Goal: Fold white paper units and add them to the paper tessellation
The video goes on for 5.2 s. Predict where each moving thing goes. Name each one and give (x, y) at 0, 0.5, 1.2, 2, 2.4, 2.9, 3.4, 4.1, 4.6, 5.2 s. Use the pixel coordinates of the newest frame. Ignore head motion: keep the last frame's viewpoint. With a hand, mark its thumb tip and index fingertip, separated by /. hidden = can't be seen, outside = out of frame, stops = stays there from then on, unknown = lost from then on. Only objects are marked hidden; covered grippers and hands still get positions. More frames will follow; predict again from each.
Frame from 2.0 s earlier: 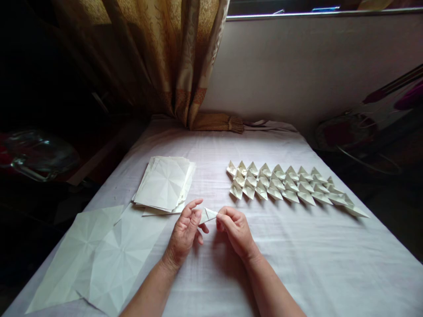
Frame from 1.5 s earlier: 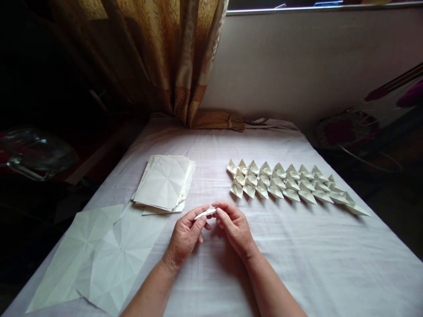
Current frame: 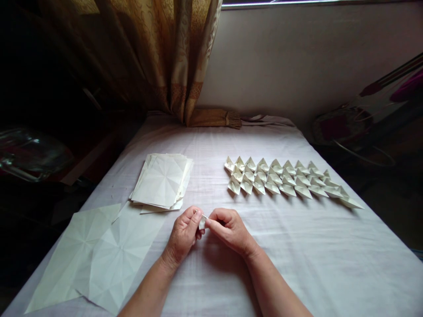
small folded white paper unit: (203, 221) (202, 222) (205, 213) stops
left hand: (203, 210)/(202, 223) (198, 208)/(203, 225) (207, 209)/(208, 210) (207, 211)/(209, 209) (202, 217)/(204, 203) (199, 217)/(204, 210) (209, 215)/(204, 210) (210, 218)/(205, 214) (209, 218)/(205, 215) (208, 217)/(205, 217)
right hand: (208, 221)/(213, 233) (206, 221)/(211, 234) (210, 213)/(208, 221) (206, 216)/(207, 219) (209, 215)/(206, 215) (216, 215)/(204, 209) (213, 212)/(203, 208) (215, 214)/(203, 208) (209, 212)/(209, 213) (211, 212)/(209, 219)

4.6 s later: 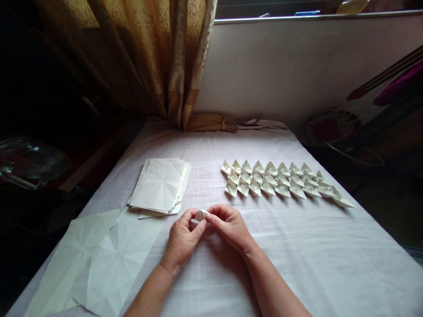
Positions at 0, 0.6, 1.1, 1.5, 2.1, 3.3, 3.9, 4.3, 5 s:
left hand: (207, 220)/(204, 218) (206, 220)/(203, 220) (204, 218)/(199, 218) (205, 223)/(204, 222) (205, 221)/(206, 226) (206, 222)/(202, 229) (206, 223)/(205, 225) (207, 221)/(202, 225) (199, 216)/(199, 219)
right hand: (206, 215)/(207, 216) (208, 215)/(207, 222) (207, 219)/(210, 225) (207, 218)/(210, 222) (207, 218)/(208, 224) (208, 211)/(211, 219) (208, 212)/(208, 217) stops

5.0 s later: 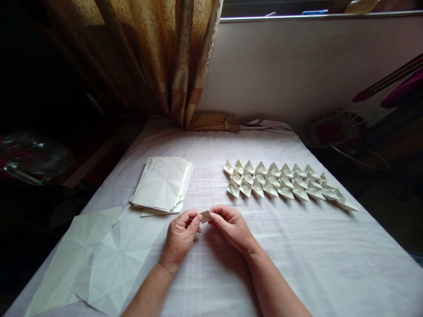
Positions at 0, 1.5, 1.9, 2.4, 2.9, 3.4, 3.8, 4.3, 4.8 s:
left hand: (202, 215)/(201, 218) (202, 214)/(205, 216) (204, 218)/(206, 221) (199, 210)/(197, 216) (204, 218)/(202, 224) (204, 221)/(200, 229) (205, 225)/(198, 233) (204, 220)/(199, 228) (204, 219)/(199, 229)
right hand: (210, 214)/(208, 217) (208, 213)/(206, 213) (212, 212)/(209, 219) (206, 215)/(205, 223) (208, 216)/(210, 230) (207, 216)/(208, 230) (205, 219)/(208, 231) (209, 215)/(212, 229) (202, 224)/(203, 239)

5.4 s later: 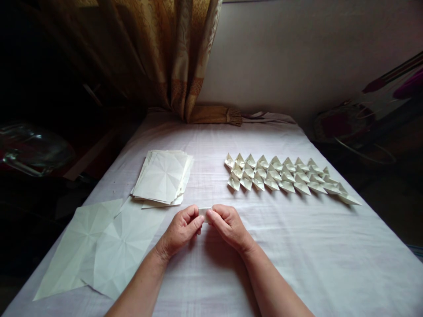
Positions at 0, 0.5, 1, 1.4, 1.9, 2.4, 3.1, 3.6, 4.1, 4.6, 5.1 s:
small folded white paper unit: (204, 214) (205, 212) (204, 215) (203, 215) (202, 216) (202, 215) (202, 217) (202, 216) (205, 205) stops
left hand: (207, 217)/(197, 227) (204, 212)/(200, 224) (205, 211)/(201, 227) (204, 210)/(201, 215) (203, 210)/(198, 218) (203, 207)/(200, 214) (203, 210)/(200, 214) (204, 207)/(200, 214) (204, 207)/(201, 210) (204, 208)/(201, 213) (206, 212)/(202, 221)
right hand: (208, 211)/(217, 227) (204, 215)/(211, 229) (207, 209)/(209, 219) (205, 208)/(207, 217) (204, 212)/(207, 218) (205, 210)/(207, 218) (205, 214)/(207, 221) (204, 214)/(206, 222) (207, 209)/(210, 219) (204, 213)/(208, 222) (209, 207)/(212, 216)

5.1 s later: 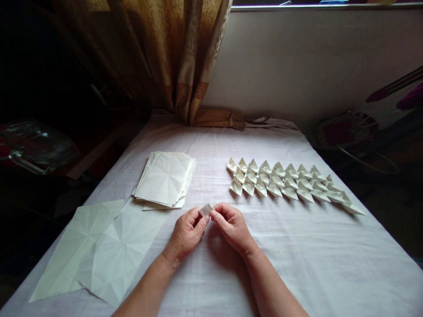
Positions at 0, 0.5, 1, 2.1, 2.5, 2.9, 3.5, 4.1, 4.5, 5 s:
small folded white paper unit: (206, 210) (207, 214) (209, 222) (208, 219) (206, 217) (207, 218) (205, 212) (207, 214) (206, 216) (206, 219)
left hand: (209, 216)/(204, 225) (208, 215)/(203, 229) (210, 219)/(200, 236) (203, 214)/(200, 232) (208, 218)/(202, 232) (210, 223)/(202, 233) (207, 218)/(202, 229) (210, 219)/(204, 232) (210, 218)/(201, 230) (207, 213)/(202, 222)

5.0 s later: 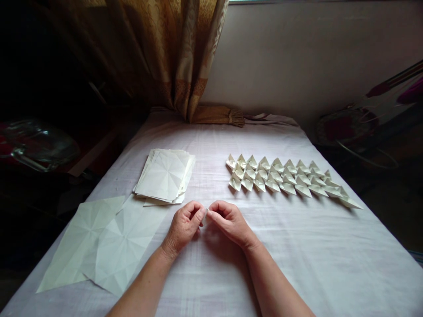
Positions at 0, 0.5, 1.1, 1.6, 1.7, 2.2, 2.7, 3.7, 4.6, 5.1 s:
small folded white paper unit: (205, 214) (204, 212) (204, 214) (205, 205) (206, 206) (209, 211) (210, 215) (209, 223) (208, 221) (211, 215)
left hand: (206, 208)/(202, 217) (205, 209)/(204, 213) (202, 206)/(201, 209) (191, 202)/(192, 204) (192, 203)/(193, 206) (205, 214)/(204, 216) (200, 218)/(209, 212) (200, 225)/(210, 222) (200, 225)/(210, 221) (206, 217)/(205, 220)
right hand: (207, 212)/(212, 219) (207, 211)/(209, 217) (211, 207)/(211, 214) (219, 203)/(217, 207) (220, 205)/(218, 208) (220, 210)/(218, 212) (210, 220)/(209, 211) (215, 227)/(213, 225) (208, 223)/(213, 227) (213, 218)/(214, 221)

